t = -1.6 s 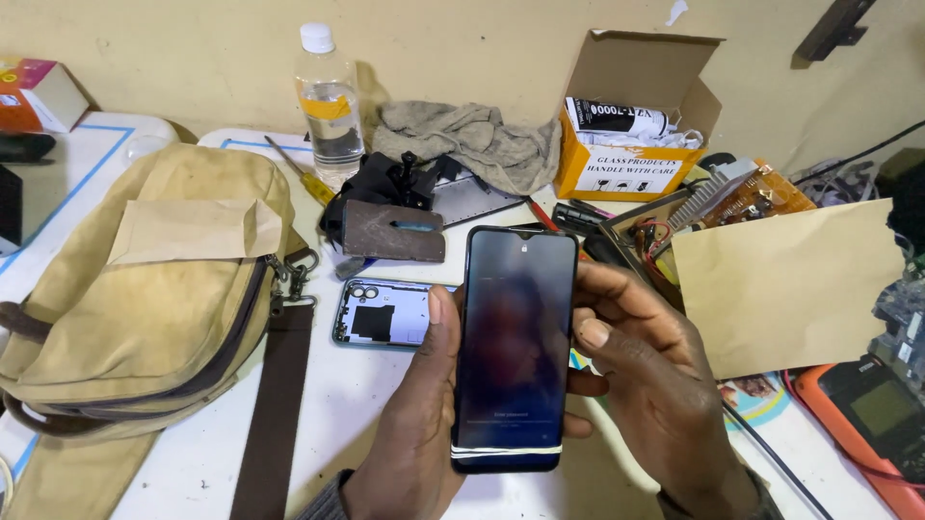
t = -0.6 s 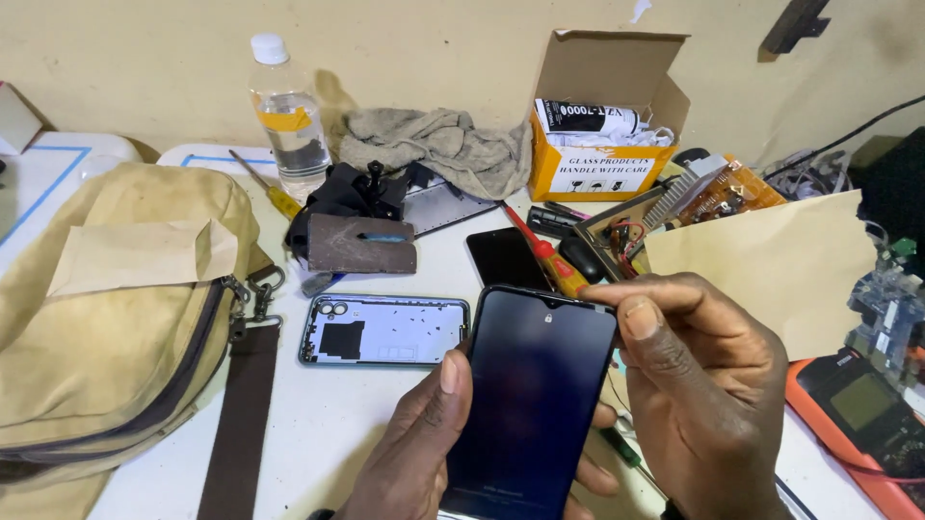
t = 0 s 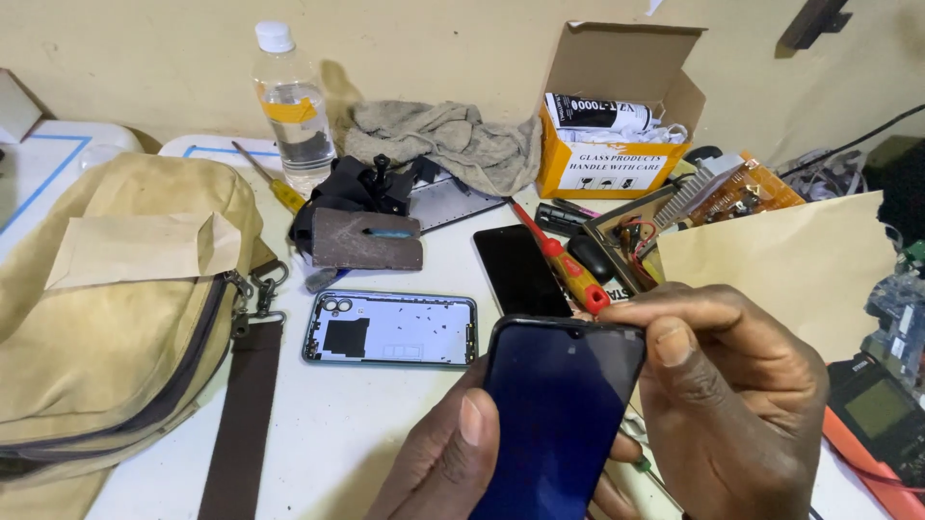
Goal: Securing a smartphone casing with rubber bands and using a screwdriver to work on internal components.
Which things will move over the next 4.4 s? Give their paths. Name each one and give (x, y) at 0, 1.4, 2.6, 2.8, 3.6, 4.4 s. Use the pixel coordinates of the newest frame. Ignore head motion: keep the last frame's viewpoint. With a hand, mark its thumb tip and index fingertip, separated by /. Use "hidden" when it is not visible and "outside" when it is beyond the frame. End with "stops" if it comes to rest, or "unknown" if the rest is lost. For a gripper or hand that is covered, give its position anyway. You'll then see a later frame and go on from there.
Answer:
black smartphone with rubber bands: (552, 426) (619, 495) (571, 493) (547, 461) (506, 459) (508, 472)
left hand: (483, 401)/(586, 360) (613, 445)/(565, 498) (542, 503)/(573, 415) (521, 508)/(561, 375) (460, 377)/(507, 391) (462, 381)/(500, 398)
right hand: (673, 334)/(631, 310) (710, 449)/(648, 441) (645, 480)/(633, 429) (631, 438)/(619, 390) (543, 366)/(546, 363) (528, 381)/(537, 382)

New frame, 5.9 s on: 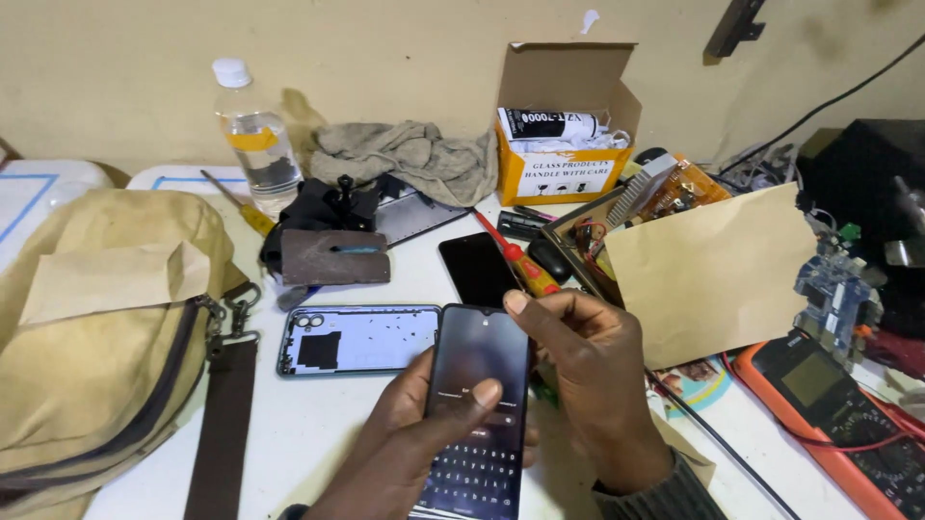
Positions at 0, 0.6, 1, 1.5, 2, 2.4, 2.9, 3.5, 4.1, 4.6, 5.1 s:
black smartphone with rubber bands: (477, 412) (399, 360) (264, 325) (290, 324) (292, 329) (303, 333) (298, 336) (312, 343) (329, 347) (318, 346) (310, 348)
green-handled screwdriver: (543, 387) (543, 387) (515, 380) (452, 333) (435, 346) (452, 342) (450, 343) (453, 336) (453, 337) (466, 329) (471, 337)
left hand: (497, 384)/(500, 342) (398, 324)/(406, 305) (243, 262)/(270, 272) (272, 265)/(318, 252) (328, 303)/(339, 269) (354, 324)/(345, 271) (352, 319)/(338, 277) (372, 329)/(359, 295) (384, 330)/(379, 293) (374, 337)/(365, 306) (362, 324)/(359, 305)
right hand: (511, 297)/(530, 340) (540, 310)/(546, 322) (527, 382)/(535, 385) (493, 316)/(492, 307) (472, 331)/(470, 323) (467, 354)/(474, 324) (460, 354)/(469, 328) (477, 338)/(482, 315) (476, 337)/(482, 314) (484, 333)/(492, 311) (479, 331)/(492, 315)

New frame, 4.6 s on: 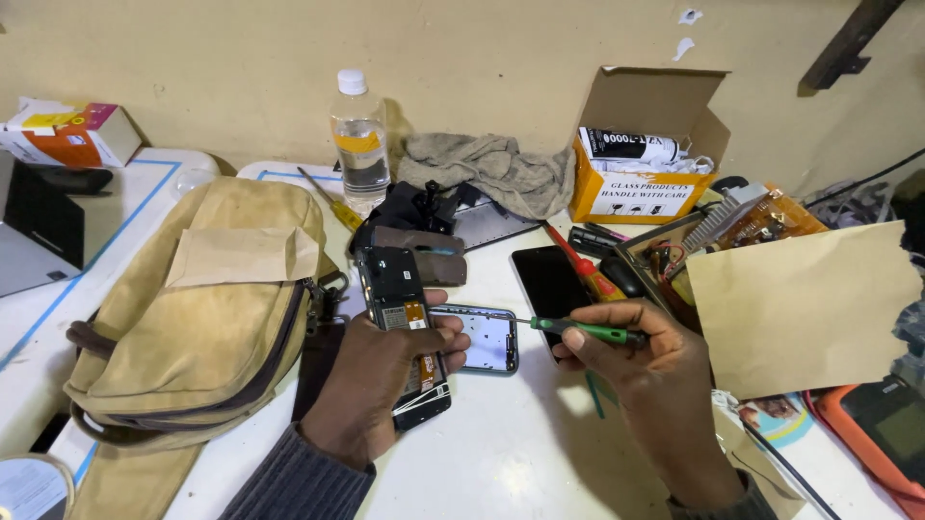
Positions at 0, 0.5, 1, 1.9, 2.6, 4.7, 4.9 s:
black smartphone with rubber bands: (403, 335) (399, 335) (387, 325) (390, 327) (435, 350) (559, 425) (518, 415)
green-handled screwdriver: (572, 328) (577, 336) (575, 342) (549, 352) (601, 342) (694, 351) (649, 337)
left hand: (456, 332)/(446, 302) (450, 318)/(444, 301) (437, 314)/(430, 293) (445, 314)/(433, 298) (481, 330)/(489, 324) unknown
right hand: (566, 339)/(573, 319) (562, 336)/(573, 323) (550, 349)/(548, 332) (518, 357)/(521, 341) (593, 319)/(568, 345) (607, 344)/(601, 354) (572, 321)/(576, 332)

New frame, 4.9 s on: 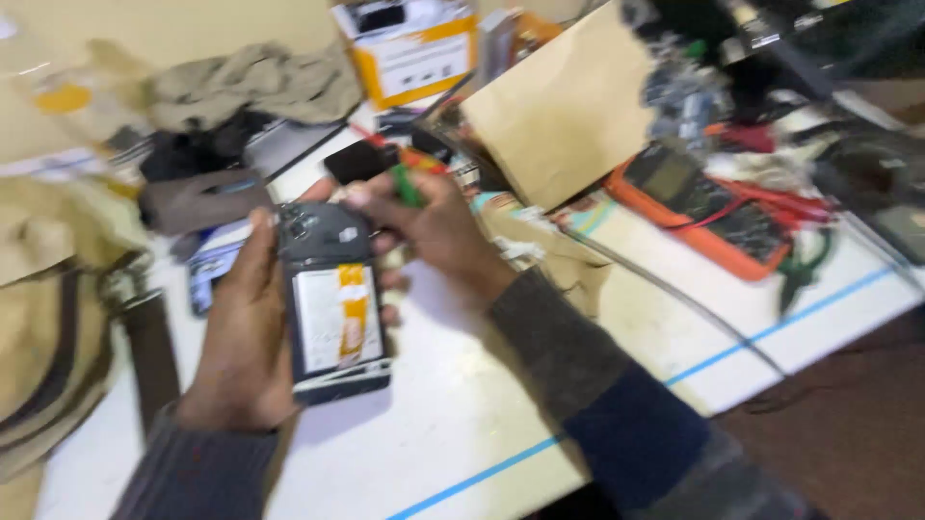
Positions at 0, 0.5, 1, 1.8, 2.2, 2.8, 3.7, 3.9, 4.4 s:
black smartphone with rubber bands: (332, 303) (315, 311) (330, 268) (338, 331) (353, 331) (359, 339) (363, 308) (378, 306) (371, 297)
green-handled screwdriver: (406, 188) (420, 194) (403, 201) (423, 220) (417, 229) (422, 224) (433, 206) (437, 200) (427, 205)
left hand: (268, 218)/(335, 191) (320, 225)/(357, 246) (317, 250)/(314, 237) (281, 223)/(290, 284) (289, 230)/(287, 292) (297, 232)/(292, 289) (324, 228)/(356, 259) (350, 248)/(354, 267) (296, 231)/(394, 243)
right hand: (350, 202)/(366, 212) (375, 185)/(367, 231) (368, 202)/(414, 257) (379, 236)/(403, 265) (373, 235)/(416, 278) (372, 233)/(408, 267) (381, 207)/(387, 238) (388, 196)/(405, 233) (393, 214)/(388, 223)

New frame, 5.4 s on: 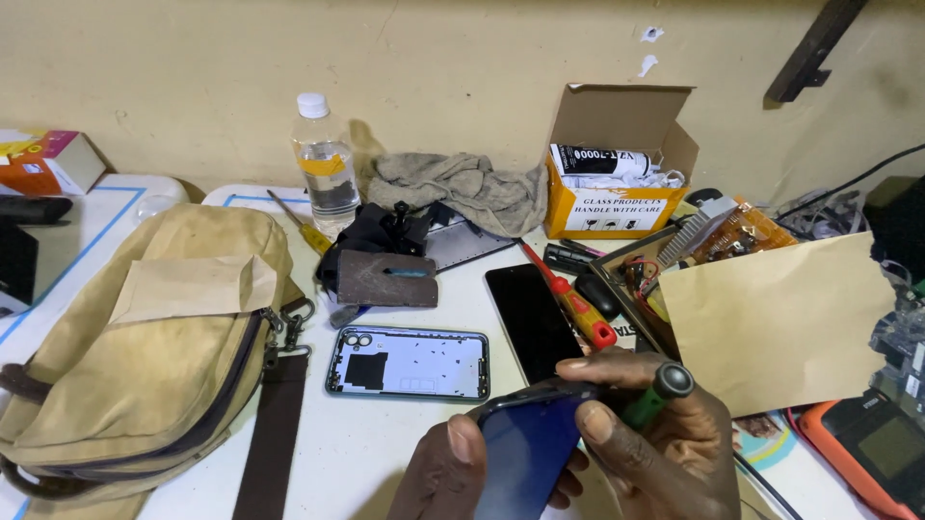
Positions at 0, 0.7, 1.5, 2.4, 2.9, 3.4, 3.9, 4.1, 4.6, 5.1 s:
black smartphone with rubber bands: (523, 455) (540, 462) (562, 485) (523, 464) (526, 483) (523, 505) (511, 498) (508, 498) (504, 497) (500, 497)
green-handled screwdriver: (647, 404) (653, 423) (663, 444) (627, 384) (603, 407) (615, 397) (590, 400) (581, 406) (569, 411) (578, 419)
left hand: (463, 409)/(521, 458) (486, 461)/(585, 459) (581, 485)/(600, 444) (461, 386)/(587, 425) (493, 384)/(574, 491) (477, 382)/(595, 447) (452, 369)/(569, 491) (447, 365)/(567, 463) (445, 362)/(565, 497) (439, 361)/(570, 507)
right hand: (592, 406)/(574, 370) (582, 444)/(572, 389) (580, 477)/(577, 412) (537, 410)/(551, 374) (515, 438)/(523, 376) (535, 404)/(538, 389) (507, 426)/(517, 383) (493, 449)/(514, 381) (496, 440)/(504, 373) (504, 423)/(504, 374)

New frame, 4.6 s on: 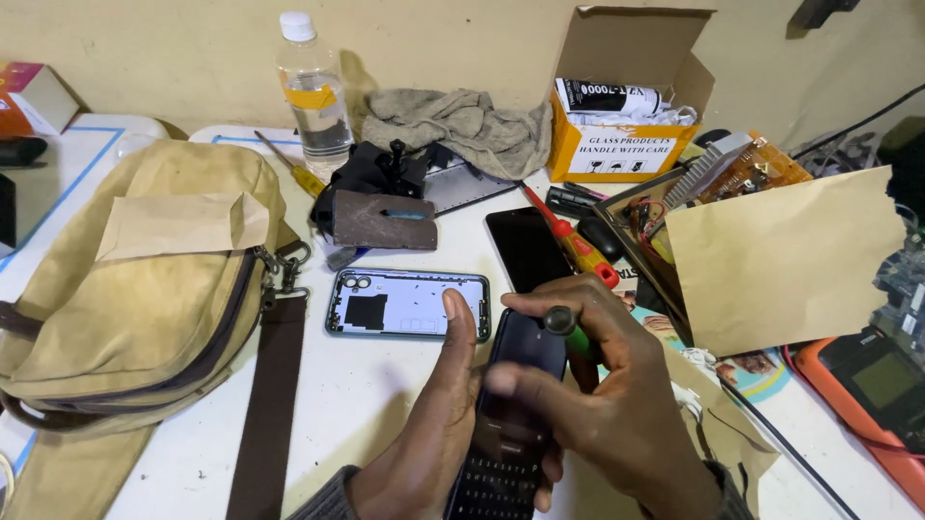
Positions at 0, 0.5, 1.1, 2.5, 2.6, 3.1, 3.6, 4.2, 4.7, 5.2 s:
black smartphone with rubber bands: (510, 419) (506, 419) (492, 406) (393, 336) (395, 336) (387, 324) (406, 294) (335, 285) (358, 296) (413, 324)
green-handled screwdriver: (575, 338) (585, 345) (636, 324) (455, 484) (459, 482) (597, 332) (591, 320) (521, 313) (533, 309) (593, 295)
left hand: (450, 292)/(569, 420) (444, 290)/(574, 428) (431, 279)/(547, 352) (311, 231)/(420, 240) (312, 231)/(421, 237) (314, 218)/(392, 237) (351, 231)/(386, 215) (325, 217)/(363, 220) (387, 262)/(395, 235) (456, 314)/(457, 262)
right hand: (502, 366)/(509, 304) (510, 349)/(510, 304) (557, 305)/(550, 289) (395, 467)/(383, 391) (399, 460)/(385, 390) (530, 321)/(555, 344) (600, 281)/(549, 324) (513, 316)/(508, 310) (528, 308)/(523, 301) (604, 289)/(581, 282)

